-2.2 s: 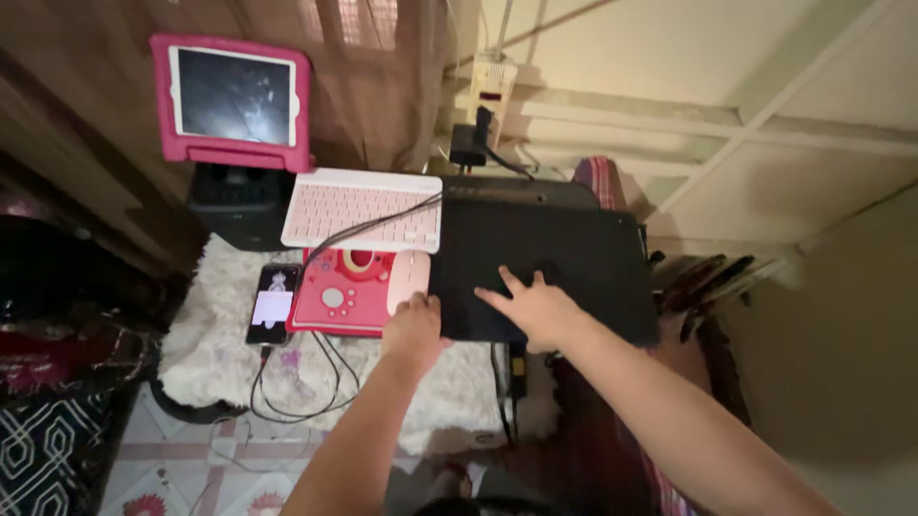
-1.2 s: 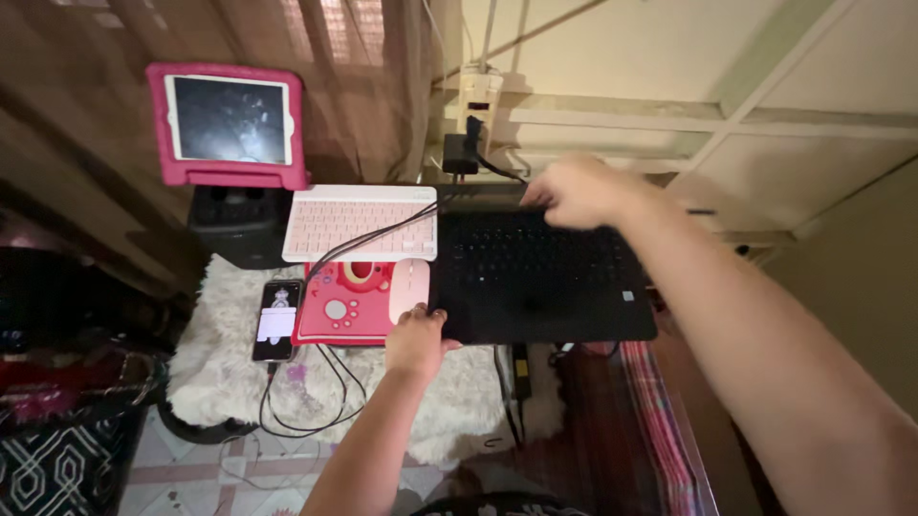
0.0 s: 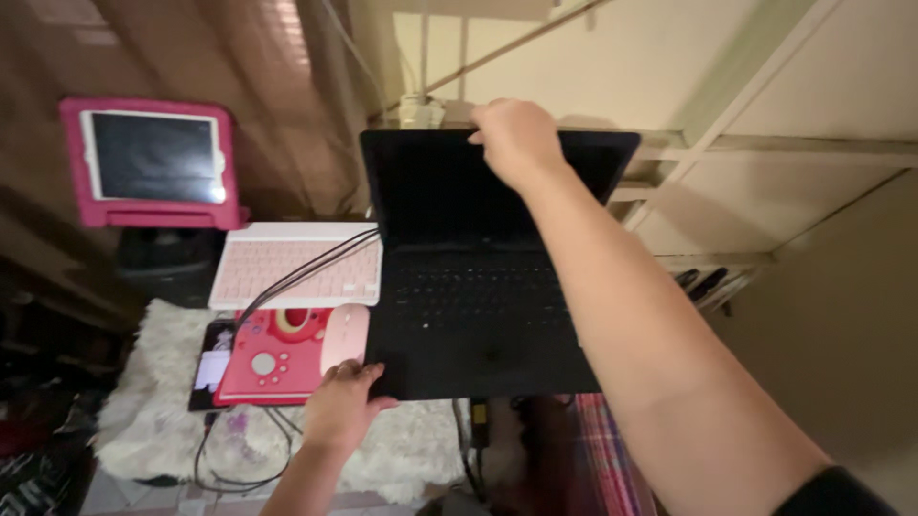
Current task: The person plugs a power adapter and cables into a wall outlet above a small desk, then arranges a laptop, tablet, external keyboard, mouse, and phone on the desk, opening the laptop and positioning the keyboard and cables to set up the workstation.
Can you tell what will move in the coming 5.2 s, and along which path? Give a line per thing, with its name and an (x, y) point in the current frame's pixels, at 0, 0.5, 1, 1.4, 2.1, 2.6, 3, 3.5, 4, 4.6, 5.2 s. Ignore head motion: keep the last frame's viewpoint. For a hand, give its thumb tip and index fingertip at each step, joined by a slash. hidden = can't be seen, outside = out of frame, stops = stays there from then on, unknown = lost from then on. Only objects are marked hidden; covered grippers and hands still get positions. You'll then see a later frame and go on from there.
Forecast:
left hand: (395, 402)/(380, 361) (391, 404)/(376, 365) (390, 397)/(379, 365) (387, 403)/(377, 371) (384, 302)/(391, 267) (386, 294)/(395, 268) stops
right hand: (496, 141)/(484, 136) (481, 162)/(484, 132) (493, 201)/(475, 144) (499, 183)/(471, 125) (449, 318)/(455, 279) (428, 321)/(440, 282) (426, 298)/(441, 263) (427, 291)/(438, 259) (437, 298)/(440, 261) stops

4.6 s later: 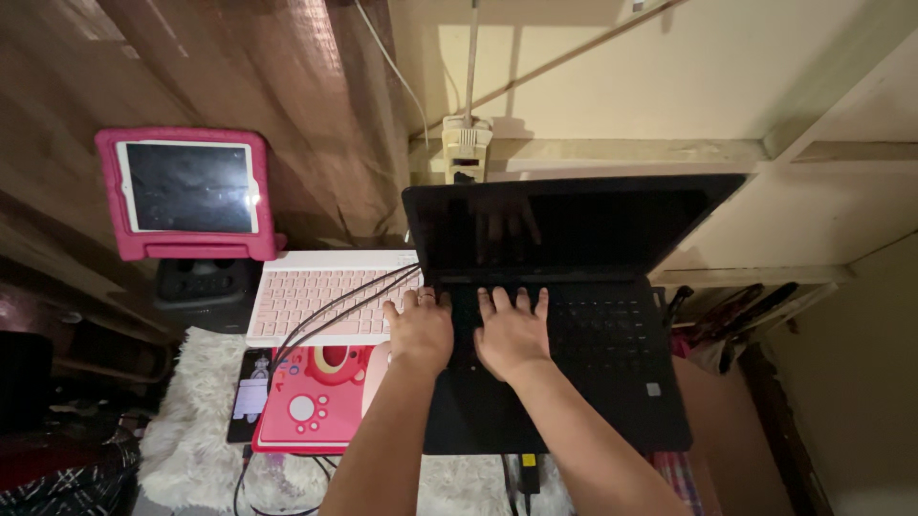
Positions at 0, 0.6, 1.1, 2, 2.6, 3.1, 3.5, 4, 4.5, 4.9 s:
left hand: (437, 321)/(440, 298) (434, 320)/(438, 300) (434, 320)/(439, 298) (435, 317)/(438, 294) (436, 316)/(437, 296) (433, 319)/(435, 301) (431, 322)/(433, 299) (431, 321)/(434, 298) (434, 333)/(437, 290) (232, 375)/(311, 332)
right hand: (481, 330)/(487, 288) (481, 330)/(486, 288) (482, 333)/(487, 289) (481, 332)/(486, 289) (481, 331)/(486, 288) (477, 333)/(484, 288) (479, 336)/(485, 290) (483, 341)/(486, 299) (485, 336)/(498, 312) (544, 351)/(478, 305)

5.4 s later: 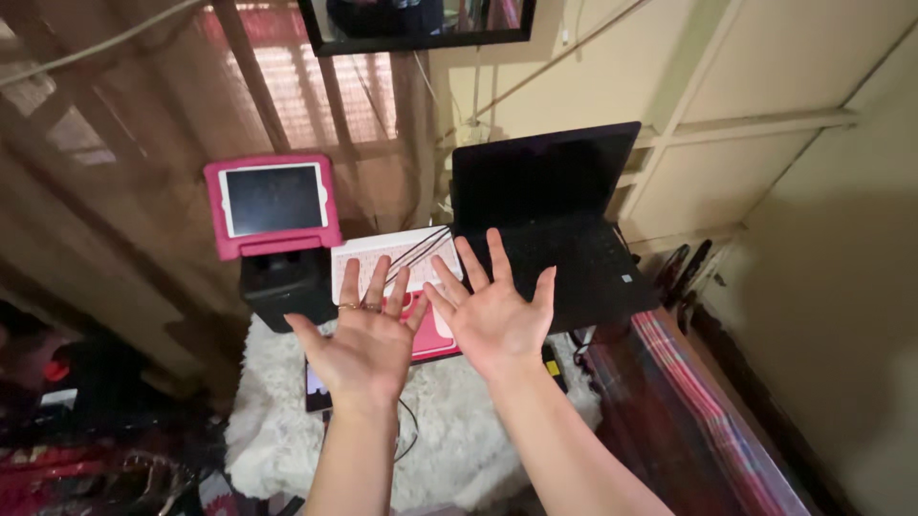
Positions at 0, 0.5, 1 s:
left hand: (282, 313)/(357, 257) (411, 321)/(389, 274) (439, 306)/(414, 261)
right hand: (555, 264)/(489, 228) (452, 332)/(451, 271) (488, 312)/(491, 259)

